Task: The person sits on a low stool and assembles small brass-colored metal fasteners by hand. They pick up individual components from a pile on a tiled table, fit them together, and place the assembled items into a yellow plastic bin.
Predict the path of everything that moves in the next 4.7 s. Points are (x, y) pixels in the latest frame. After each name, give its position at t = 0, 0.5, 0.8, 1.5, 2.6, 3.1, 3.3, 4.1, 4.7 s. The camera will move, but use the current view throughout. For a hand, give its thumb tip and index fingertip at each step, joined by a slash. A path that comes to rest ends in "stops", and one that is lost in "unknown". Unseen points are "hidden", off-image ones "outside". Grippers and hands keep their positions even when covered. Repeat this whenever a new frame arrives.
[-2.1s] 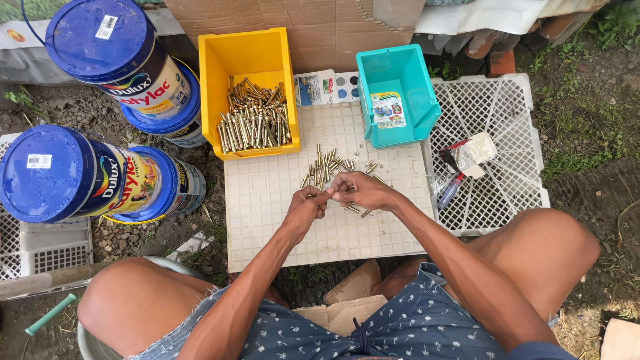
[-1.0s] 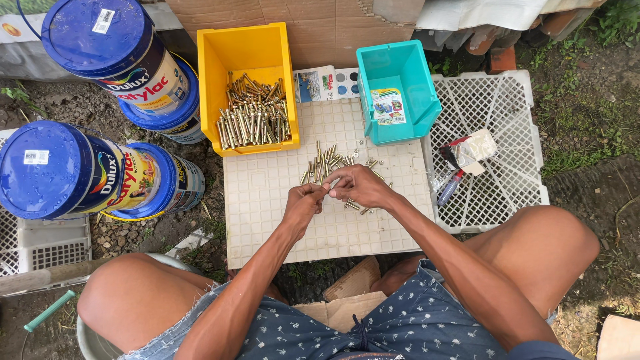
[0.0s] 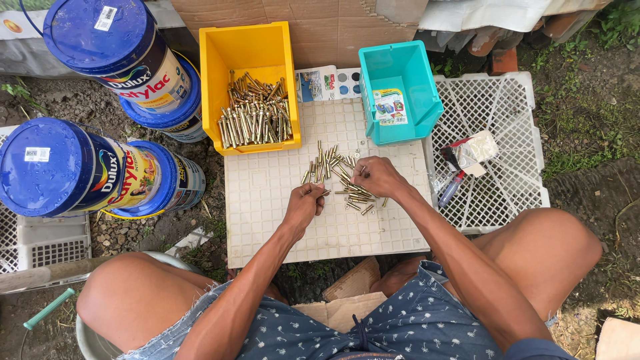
brass anchor bolt: (322, 193) (326, 197) (330, 195) (335, 196) (326, 190) (324, 189) (323, 187) (321, 182) (324, 190)
right hand: (353, 180)/(355, 180) (355, 191)/(356, 189) (343, 198)/(344, 195) (343, 200)/(345, 197) (342, 188)/(330, 182) (338, 187)/(327, 181) (339, 187)/(327, 181) (340, 193)/(321, 173) (339, 184)/(323, 166)

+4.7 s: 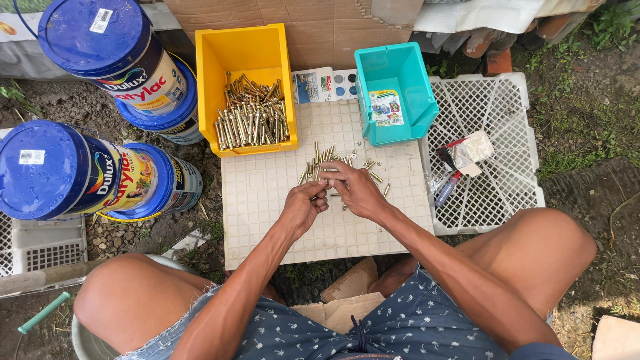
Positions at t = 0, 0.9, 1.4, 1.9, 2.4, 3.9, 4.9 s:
left hand: (324, 182)/(328, 186) (321, 183)/(323, 185) (321, 183)/(322, 181) (319, 181)/(318, 176) (323, 182)/(319, 177) (310, 170)/(312, 190) (312, 172)/(312, 191)
right hand: (336, 185)/(320, 167) (330, 186)/(324, 171) (329, 178)/(322, 177) (328, 187)/(322, 182) (329, 175)/(338, 204) (329, 175)/(339, 197) (331, 180)/(338, 190)

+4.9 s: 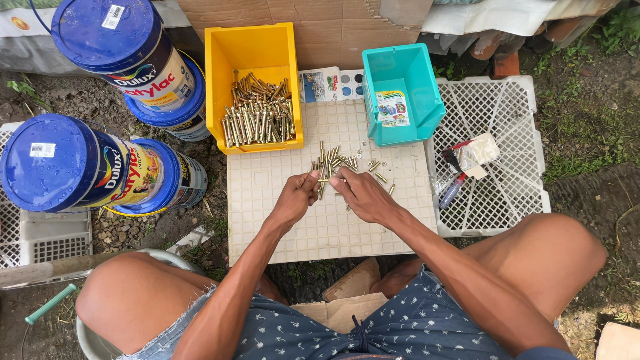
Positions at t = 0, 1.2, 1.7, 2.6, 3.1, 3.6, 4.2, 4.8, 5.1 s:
left hand: (316, 171)/(317, 190) (322, 172)/(324, 190) (325, 179)/(328, 183) (327, 185)/(325, 185) (327, 188)/(325, 189) (325, 186)/(324, 186) (318, 183)/(314, 185) stops
right hand: (336, 179)/(343, 189) (338, 177)/(346, 186) (340, 167)/(347, 183) (339, 166)/(350, 188) (342, 164)/(351, 193) (341, 170)/(350, 190) (337, 168)/(344, 184) (336, 166)/(349, 184) (336, 163)/(347, 184)

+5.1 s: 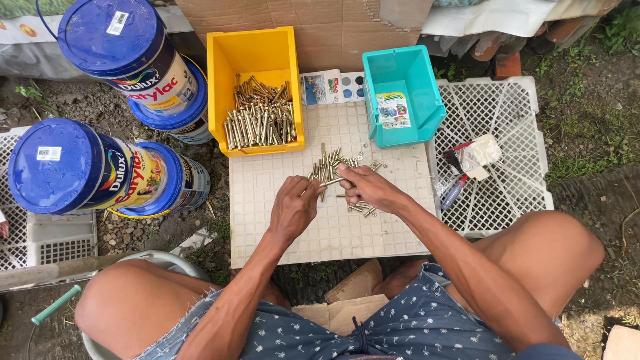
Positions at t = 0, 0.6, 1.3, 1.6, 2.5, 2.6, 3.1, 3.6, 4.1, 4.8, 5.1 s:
brass anchor bolt: (331, 182) (247, 145) (250, 134) hidden hidden hidden hidden hidden hidden hidden hidden
brass anchor bolt: hidden hidden hidden hidden hidden hidden hidden hidden (304, 175) (330, 163) (335, 166)
left hand: (323, 186)/(319, 184) (244, 148)/(251, 144) (253, 134)/(250, 139) (299, 165)/(298, 168) (326, 185)/(324, 161) (329, 185)/(327, 170) (332, 198)/(327, 184) (326, 197)/(334, 194) (299, 179)/(300, 179) (319, 177)/(319, 175) (323, 178)/(323, 176)
right hand: (337, 162)/(348, 183) (341, 198)/(351, 204) (347, 204)/(355, 206) (365, 187)/(366, 188) (335, 183)/(331, 167) (336, 182)/(334, 177) (337, 181)/(335, 174) (334, 178)/(336, 171) (334, 175)/(334, 168) (347, 151)/(345, 144) (349, 157)/(346, 150)

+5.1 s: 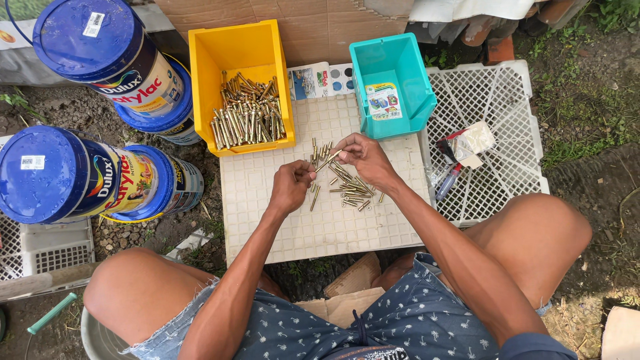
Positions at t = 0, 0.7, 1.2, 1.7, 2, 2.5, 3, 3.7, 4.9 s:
brass anchor bolt: (326, 163) (319, 188) (297, 184) (296, 181) (296, 184) (303, 190) hidden hidden hidden
left hand: (314, 175)/(315, 173) (321, 192)/(322, 188) (306, 186)/(306, 184) (305, 184)/(304, 182) (304, 183)/(304, 182) (308, 197)/(307, 191) (319, 217)/(315, 193) (298, 199)/(307, 193) (304, 196)/(311, 192)
right hand: (339, 153)/(336, 146) (323, 181)/(323, 182) (334, 160)/(329, 158) (336, 161)/(332, 161) (347, 156)/(339, 154) (344, 164)/(341, 162) (348, 172)/(346, 170) (356, 195)/(357, 197) (335, 194)/(338, 189)

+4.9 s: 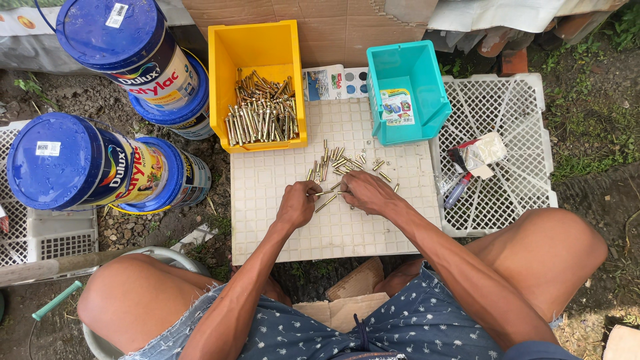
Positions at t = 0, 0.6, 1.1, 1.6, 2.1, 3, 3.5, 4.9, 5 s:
brass anchor bolt: (324, 193) (327, 195) (311, 194) (305, 193) (307, 193) (310, 185) (310, 183) (301, 180) (294, 182)
left hand: (314, 196)/(320, 193) (327, 192)/(329, 192) (316, 191)/(319, 190) (303, 181)/(312, 189) (306, 182)/(314, 188) (304, 182)/(308, 183) (307, 182)/(309, 183) (302, 176)/(302, 176) (302, 175)/(302, 175)
right hand: (345, 196)/(348, 191) (335, 199)/(337, 195) (345, 165)/(342, 166) (332, 162)/(334, 162) (337, 164)/(337, 162) (318, 185)/(319, 182) (311, 183)/(311, 177) (304, 179)/(304, 175) (310, 179)/(308, 174)

